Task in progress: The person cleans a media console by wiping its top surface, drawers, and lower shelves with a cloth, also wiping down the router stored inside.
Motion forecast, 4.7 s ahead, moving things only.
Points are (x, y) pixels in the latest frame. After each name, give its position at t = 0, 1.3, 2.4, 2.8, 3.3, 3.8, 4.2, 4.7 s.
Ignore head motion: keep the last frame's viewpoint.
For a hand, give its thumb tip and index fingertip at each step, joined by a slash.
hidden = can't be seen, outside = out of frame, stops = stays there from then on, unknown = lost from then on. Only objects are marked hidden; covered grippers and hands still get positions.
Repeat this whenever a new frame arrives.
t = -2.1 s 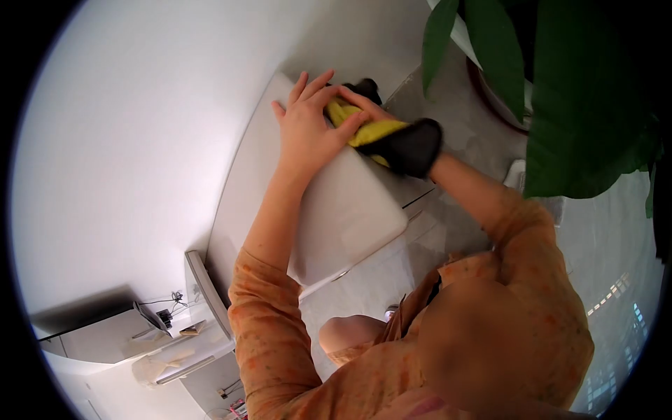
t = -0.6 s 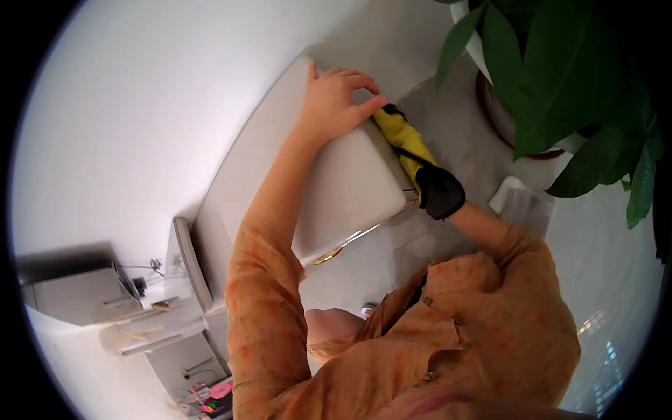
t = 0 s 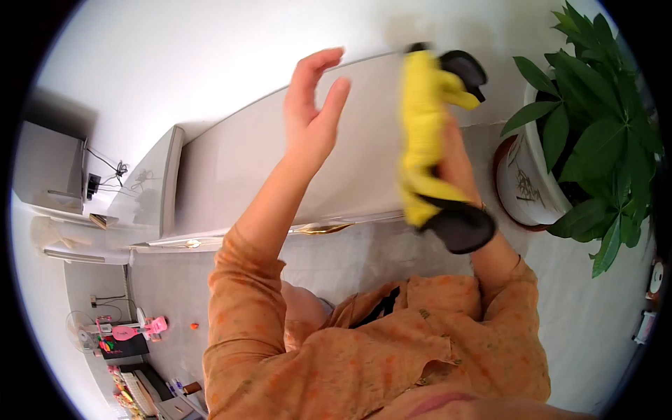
yellow and dark gray cleaning cloth: (425, 142) (313, 166) (231, 174) (256, 184) (228, 169) (213, 189) (235, 188) (203, 201)
left hand: (344, 81)/(340, 55) (299, 193)/(309, 159) (227, 206)/(222, 173) (269, 220)/(256, 187) (233, 192)/(224, 166) (224, 211)/(208, 189) (255, 214)/(235, 184) (210, 224)/(198, 205)
right hand: (399, 162)/(406, 119) (322, 163)/(300, 131) (233, 167)/(234, 137) (264, 189)/(250, 162) (221, 154)/(221, 129) (211, 181)/(204, 163) (238, 172)/(220, 161) (208, 197)/(200, 184)

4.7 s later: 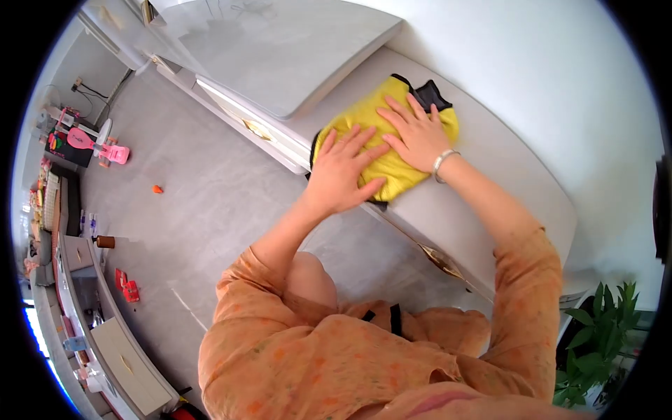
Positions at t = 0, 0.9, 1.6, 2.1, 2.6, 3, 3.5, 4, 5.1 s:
yellow and dark gray cleaning cloth: (383, 139) (375, 109) (358, 119) (360, 101) (325, 118) (289, 138) (276, 127) (250, 111) (213, 82)
left hand: (380, 179)/(387, 144) (352, 112)/(344, 85) (334, 137)/(326, 109) (323, 147)/(309, 126) (282, 189)/(280, 161) (278, 165)/(271, 133) (288, 126)/(263, 105) (239, 101)/(223, 93) (208, 44)/(208, 42)
right hand: (385, 138)/(383, 111) (366, 83)/(371, 61) (341, 120)/(346, 90) (351, 82)/(356, 62) (304, 109)/(308, 85) (305, 155)/(287, 132) (291, 157)/(287, 120) (233, 163)/(222, 135) (313, 168)/(305, 143)

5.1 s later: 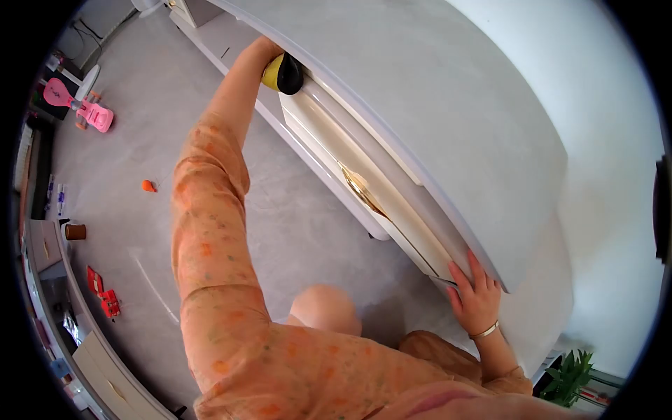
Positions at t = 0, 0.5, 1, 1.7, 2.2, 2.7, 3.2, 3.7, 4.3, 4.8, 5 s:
yellow and dark gray cleaning cloth: (284, 73) (297, 71) (306, 69) (276, 116) (302, 120) (341, 164) (334, 157) (345, 184) (425, 274) (344, 175) (357, 179)
left hand: (298, 11)/(295, 6) (323, 3)/outside (334, 5)/(337, 1) (319, 108)/(290, 89) (319, 93)/(301, 90) (356, 156)/(357, 148) (365, 160)/(363, 155) (360, 197)/(340, 173) (428, 289)/(447, 282) (356, 174)/(354, 160) (381, 196)/(376, 185)
right hand: (454, 289)/(457, 265) (299, 128)/(296, 87) (304, 117)/(298, 90) (318, 152)/(312, 125) (354, 210)/(348, 185) (373, 224)/(368, 190) (363, 225)/(361, 192) (356, 244)/(364, 213) (402, 311)/(417, 288) (375, 284)/(384, 263) (366, 257)/(379, 227)

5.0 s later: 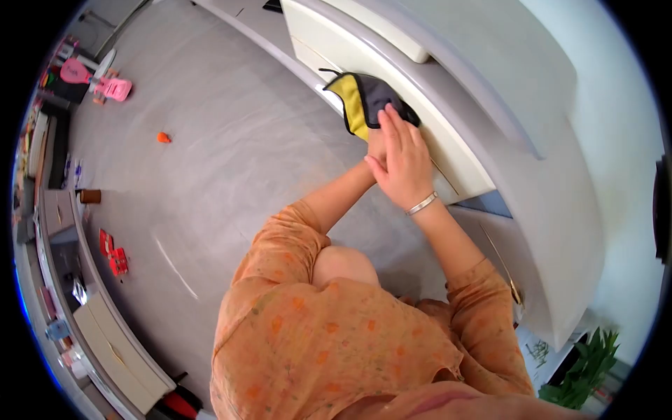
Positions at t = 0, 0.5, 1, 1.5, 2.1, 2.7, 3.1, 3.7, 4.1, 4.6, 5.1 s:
yellow and dark gray cleaning cloth: (368, 102) (311, 62) (370, 129) (405, 147) (444, 195) (405, 187) (458, 214) (448, 216) (477, 235) (499, 263) (528, 305)
left hand: (393, 119)/(389, 110) (307, 48)/(318, 44) (369, 127)/(393, 127) (420, 152)/(422, 159) (455, 233)/(475, 202) (419, 195)/(427, 188) (465, 228)/(481, 216) (450, 233)/(473, 222) (477, 261)/(500, 252) (475, 266)/(492, 266) (501, 311)/(527, 309)
right hand: (375, 156)/(384, 112) (335, 122)/(333, 87) (372, 189)/(375, 159) (404, 208)/(421, 192) (463, 212)/(463, 199) (435, 193)/(433, 183) (476, 234)/(481, 215) (469, 232)/(467, 214) (496, 256)/(494, 235) (485, 271)/(512, 280) (523, 312)/(532, 320)

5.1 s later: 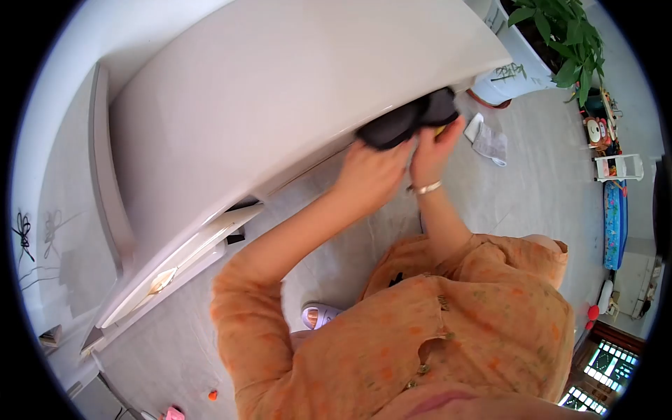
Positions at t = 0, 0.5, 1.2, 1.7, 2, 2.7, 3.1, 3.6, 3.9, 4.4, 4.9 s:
yellow and dark gray cleaning cloth: (410, 118) (456, 93) (416, 119) (352, 160) (424, 116) (379, 147) (262, 206) (245, 235) (222, 276) (157, 291) (192, 282)
left hand: (401, 172)/(410, 131) (456, 144)/(464, 101) (414, 160)/(424, 133) (362, 196)/(371, 166) (416, 152)/(432, 126) (379, 176)/(385, 159) (301, 240)/(292, 205) (269, 249)/(243, 224) (214, 285)/(213, 264) (148, 299)/(152, 289) (210, 255)/(190, 264)
right hand: (422, 122)/(442, 106) (471, 101)/(475, 88) (426, 131)/(428, 116) (388, 158)/(358, 149) (444, 123)/(431, 111) (406, 137)/(381, 131) (303, 186)/(273, 191) (273, 277)/(249, 244) (251, 319)/(219, 314) (195, 243)/(166, 234) (200, 311)/(181, 313)

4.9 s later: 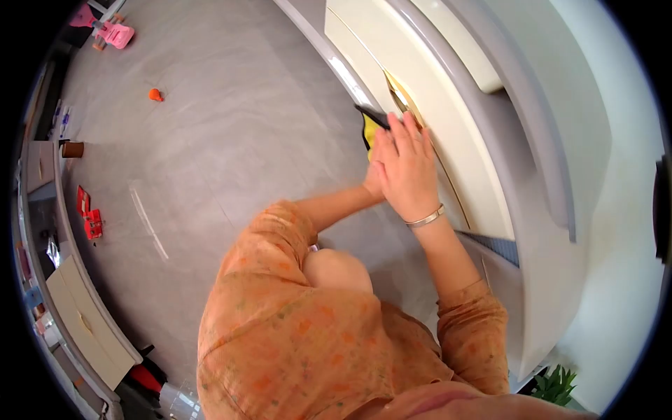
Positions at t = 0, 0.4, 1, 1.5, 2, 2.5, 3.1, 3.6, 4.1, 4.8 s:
yellow and dark gray cleaning cloth: (373, 127) (359, 106) (320, 40) (317, 43) (318, 44) (318, 69) (310, 52) outside outside outside
left hand: (412, 166)/(401, 134) (383, 140)/(373, 105) (332, 58)/(324, 28) (330, 53)/(320, 29) (318, 47)/(319, 31) (324, 47)/(324, 47) (326, 37)/(331, 43) outside outside outside
right hand: (377, 163)/(379, 133) (373, 130)/(373, 101) (370, 139)/(367, 99) outside outside outside outside outside outside outside

